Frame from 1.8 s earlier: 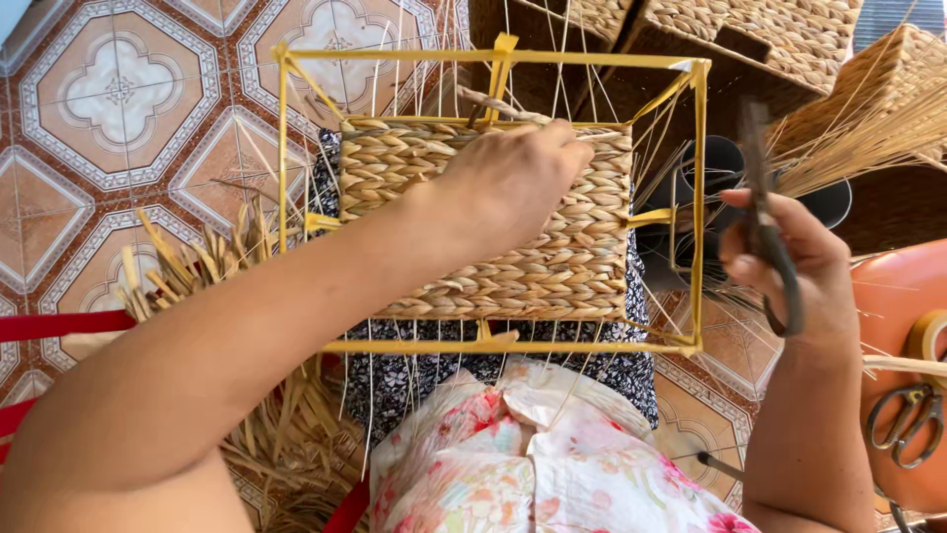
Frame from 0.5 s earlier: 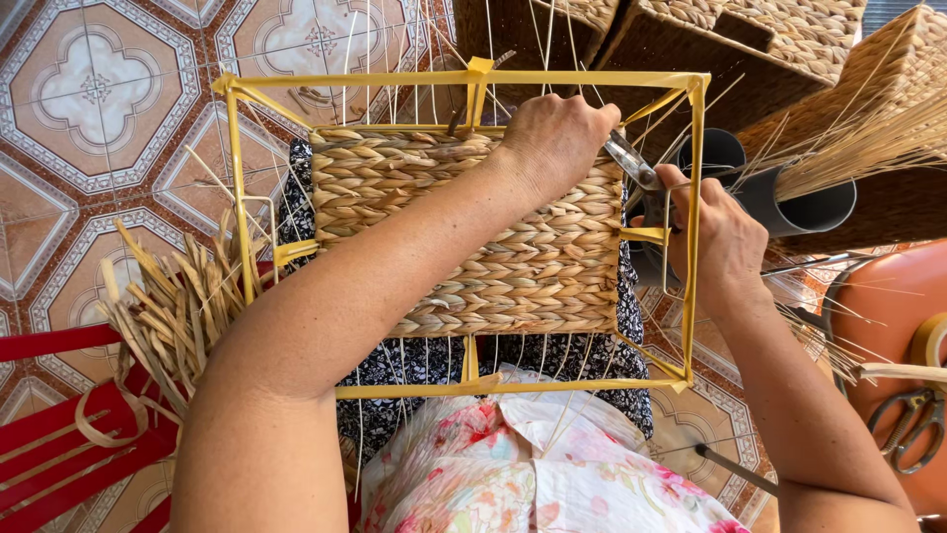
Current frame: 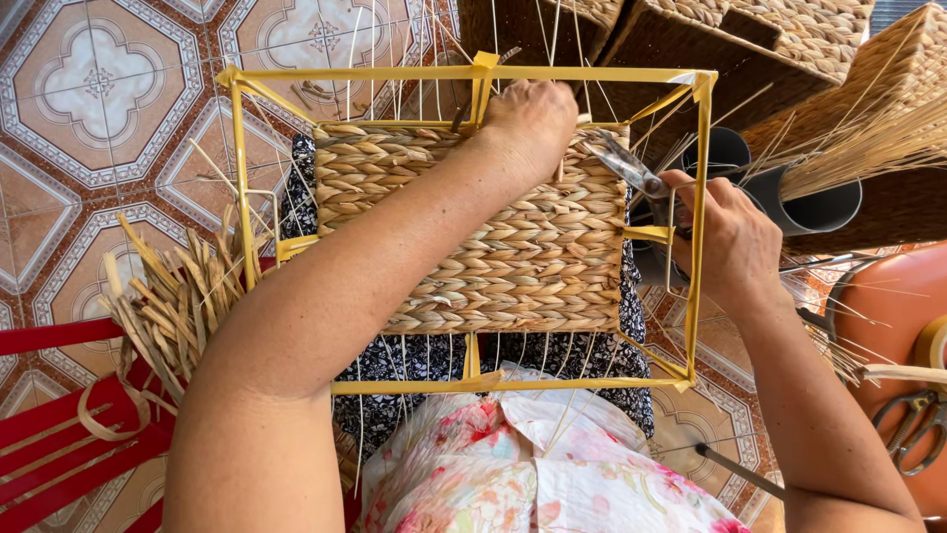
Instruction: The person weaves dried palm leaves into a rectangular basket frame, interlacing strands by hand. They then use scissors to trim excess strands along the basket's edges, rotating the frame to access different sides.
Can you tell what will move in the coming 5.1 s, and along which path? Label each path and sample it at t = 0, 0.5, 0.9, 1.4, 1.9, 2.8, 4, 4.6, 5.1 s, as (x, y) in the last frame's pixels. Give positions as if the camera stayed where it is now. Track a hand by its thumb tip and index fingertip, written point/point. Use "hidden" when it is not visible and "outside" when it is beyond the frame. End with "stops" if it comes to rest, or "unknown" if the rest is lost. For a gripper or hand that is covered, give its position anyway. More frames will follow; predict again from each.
black-handled scissors: (656, 188) (621, 174) (620, 173) (629, 174) (627, 174) (623, 189) (600, 174) (719, 280) (654, 282)
left hand: (536, 139)/(540, 118) (551, 124)/(553, 123) (558, 114)/(555, 113) (563, 113)/(558, 114) (558, 104)/(551, 106) (508, 128)/(508, 129) (525, 126)/(518, 118) (291, 127)/(293, 115) (236, 185)/(172, 135)
right hand: (679, 237)/(666, 182) (640, 216)/(633, 162) (652, 205)/(632, 156) (667, 209)/(643, 164) (661, 205)/(642, 166) (638, 235)/(634, 175) (623, 211)/(604, 149) (723, 317)/(720, 260) (669, 329)/(649, 260)

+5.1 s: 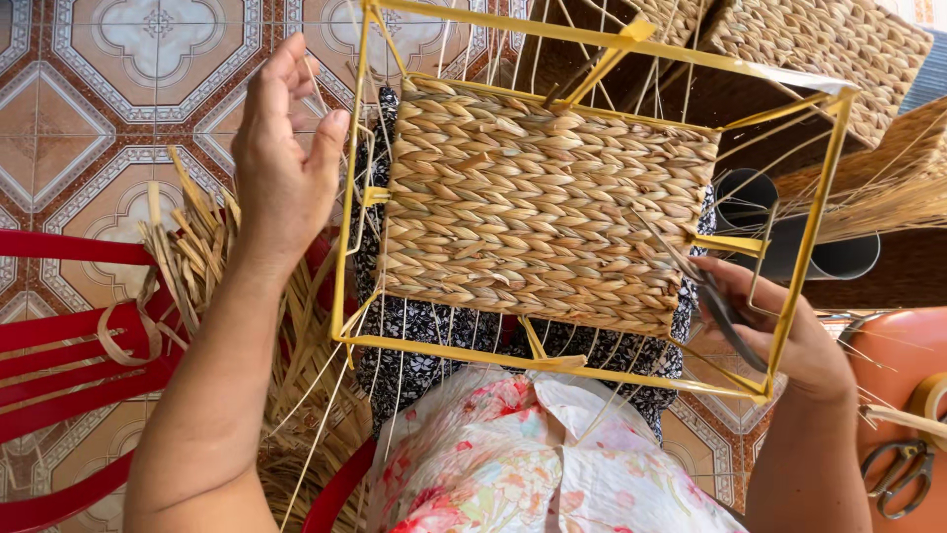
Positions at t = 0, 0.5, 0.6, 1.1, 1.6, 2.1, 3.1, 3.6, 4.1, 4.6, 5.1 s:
black-handled scissors: (703, 284) (609, 209) (607, 205) (596, 198) (582, 189) (579, 183) (598, 191) (580, 173) (565, 163) (587, 168) (574, 159)
left hand: (336, 108)/(296, 44) (355, 107)/(302, 38) (348, 99)/(313, 49) (505, 140)/(503, 133) (524, 122)/(518, 121) (529, 113)/(533, 104) (539, 96)/(540, 90) (529, 102)/(524, 69) (537, 100)/(534, 56) (508, 90)/(514, 69) (516, 91)/(523, 78)
right hand: (711, 331)/(700, 263) (623, 265)/(623, 193) (618, 261)/(620, 187) (602, 257)/(609, 183) (589, 247)/(594, 171) (590, 243)/(590, 167) (604, 254)/(609, 177) (591, 234)/(593, 163) (579, 225)/(578, 150) (594, 231)/(601, 157) (583, 222)/(585, 147)

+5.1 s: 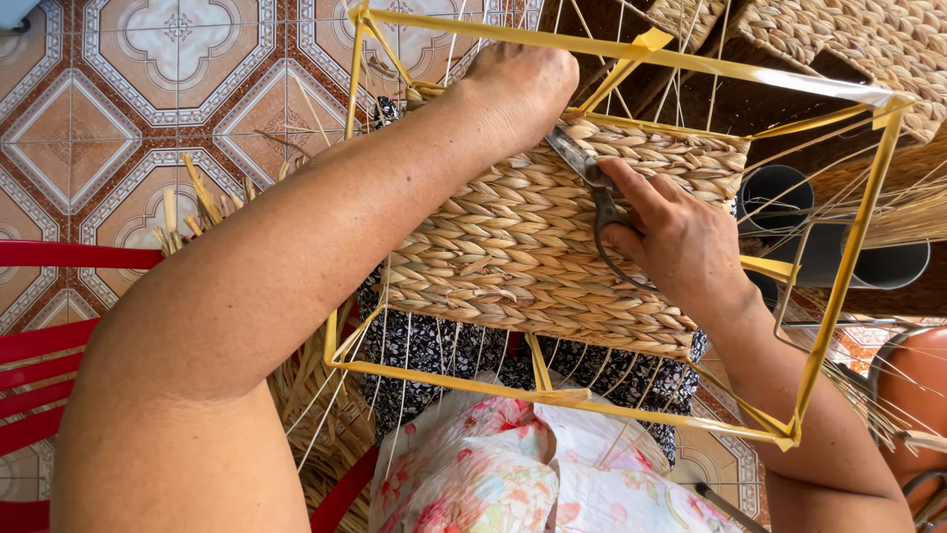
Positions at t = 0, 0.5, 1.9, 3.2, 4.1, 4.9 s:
black-handled scissors: (595, 175) (610, 196) (623, 197) (600, 166) (598, 180) (591, 219)
left hand: (534, 100)/(541, 86) (542, 87)/(534, 64) (569, 104)/(572, 93) (571, 80)/(579, 63) (580, 49)/(580, 46) (286, 115)/(270, 113)
right hand: (604, 239)/(608, 163) (621, 256)/(627, 183) (626, 258)/(641, 188) (604, 225)/(613, 150) (613, 238)/(614, 166) (613, 275)/(598, 202)

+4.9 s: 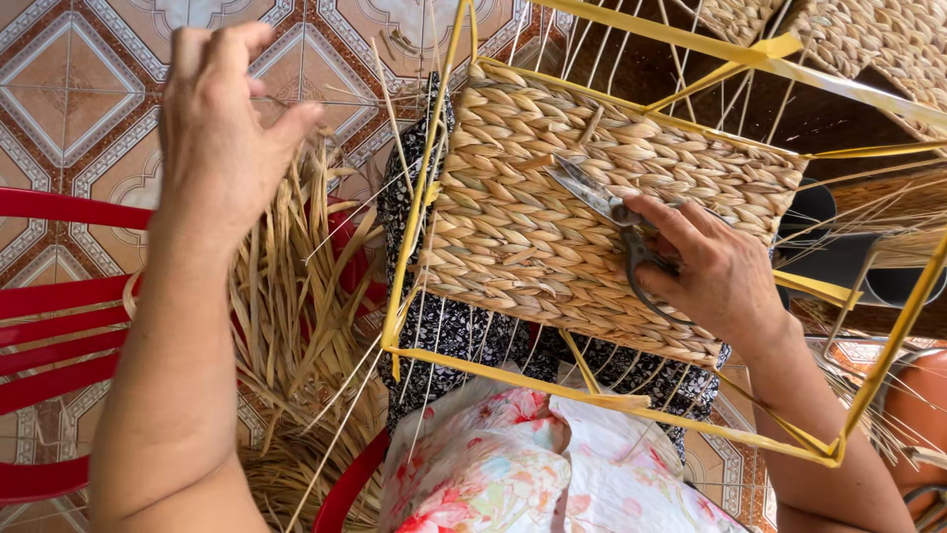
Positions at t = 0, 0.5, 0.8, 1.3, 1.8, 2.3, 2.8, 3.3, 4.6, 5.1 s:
yellow wire basket frame with woven base: (604, 212) (604, 214) (612, 217) (612, 215) (612, 222) (616, 220) (629, 205) (626, 221) stops
black-handled scissors: (623, 213) (597, 215) (592, 212) (590, 211) (642, 205) (611, 181) (655, 241) (617, 304) (700, 255) (679, 244)
left hand: (328, 76)/(311, 73) (513, 150)/(534, 126) (549, 171)/(543, 163) (547, 139)/(536, 135) (561, 136)/(552, 126) (553, 116)/(544, 117) (501, 158)/(512, 155) (445, 140)/(450, 131) (532, 169)/(543, 155) (587, 171)/(587, 155)
right hand: (639, 273)/(633, 197) (611, 272)/(603, 193) (609, 272)/(597, 192) (611, 273)/(600, 192) (639, 267)/(655, 192) (629, 246)/(624, 164) (665, 297)/(666, 223) (649, 348)/(623, 280) (706, 313)/(721, 242) (688, 298)/(700, 230)

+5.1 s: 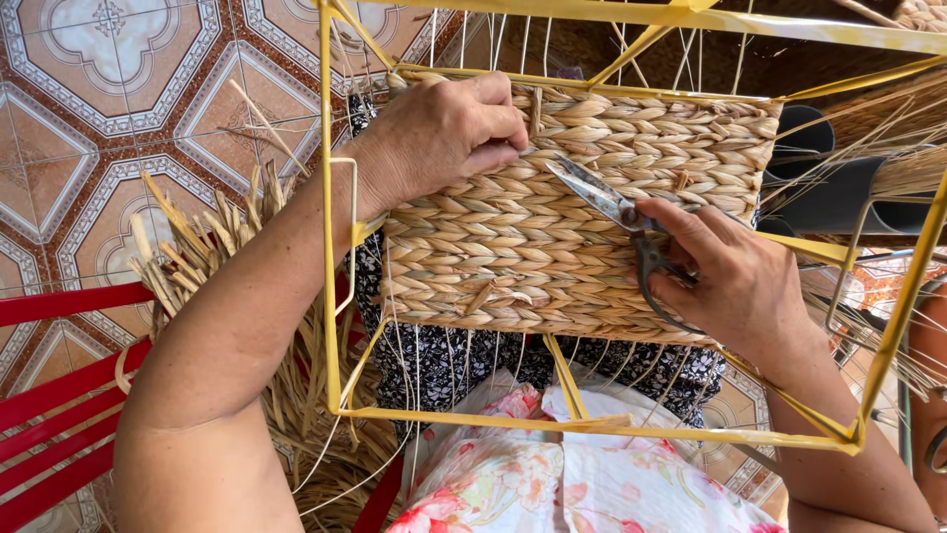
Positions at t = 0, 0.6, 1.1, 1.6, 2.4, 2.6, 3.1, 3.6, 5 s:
yellow wire basket frame with woven base: (574, 210) (571, 210) (568, 210) (567, 211) (565, 212) (568, 221) (299, 73) (165, 59) (387, 129)
black-handled scissors: (630, 218) (602, 203) (603, 202) (611, 217) (745, 296) (748, 291) (752, 284) (721, 245) outside
left hand: (518, 162)/(514, 146) (527, 144)/(520, 135) (529, 148)/(523, 142) (523, 132)/(529, 120) (326, 206)/(370, 168) (339, 266)/(379, 200) (227, 376)/(155, 264) (21, 305)/outside (337, 256)/(308, 227)
right hand: (651, 271)/(647, 200) (626, 263)/(615, 182) (621, 266)/(615, 185) (637, 280)/(627, 201) (740, 346)/(764, 285) (735, 343)/(764, 287) (743, 341)/(772, 284) (702, 307)/(735, 246) (797, 20)/outside

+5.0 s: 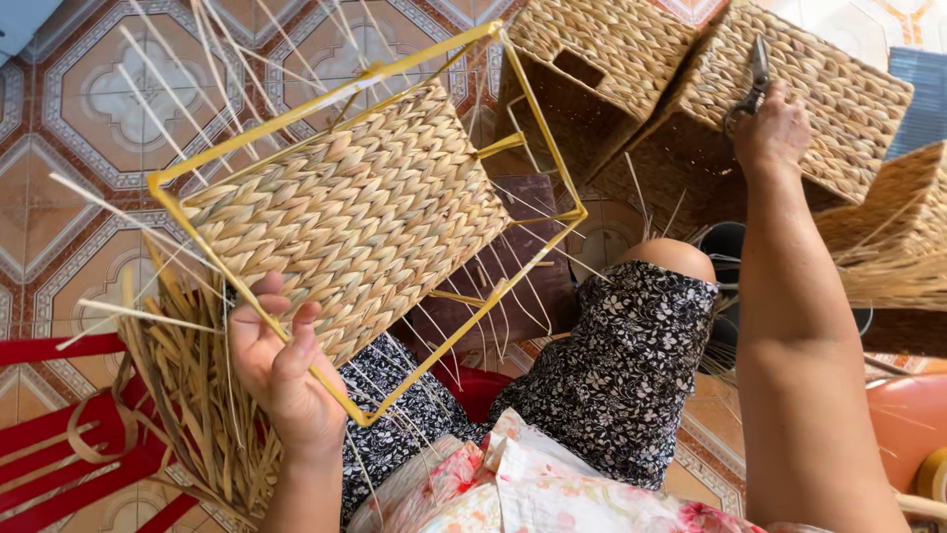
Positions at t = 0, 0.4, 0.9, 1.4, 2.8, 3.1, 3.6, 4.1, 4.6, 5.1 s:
yellow wire basket frame with woven base: (352, 222) (356, 218) (365, 223) (356, 218) (383, 219) (382, 222) (380, 208) (352, 233) (281, 203) (367, 272)
finished woven basket with handle slot: (592, 71) (592, 71) (607, 65) (585, 70) (568, 77) stops
finished woven basket with handle slot: (792, 111) (792, 111) (792, 111) (792, 111) (786, 128) (784, 137) (768, 130) stops
left hand: (298, 333)/(276, 306) (301, 329)/(275, 303) (299, 333)/(274, 307) (309, 331)/(282, 311) (326, 327)/(302, 298) (328, 329)/(304, 303) (346, 311)/(313, 288) (464, 362)/(410, 341) (472, 478)/(423, 373) (238, 321)/(188, 279)
right hand: (742, 118)/(777, 90) (685, 103)/(697, 100) (628, 114)/(631, 64) (617, 129)/(602, 78) (800, 148)/(793, 152) (793, 167)/(786, 168) (741, 234)/(761, 209) (464, 248)/(416, 204) (399, 261)/(366, 269) (556, 302)/(548, 301)

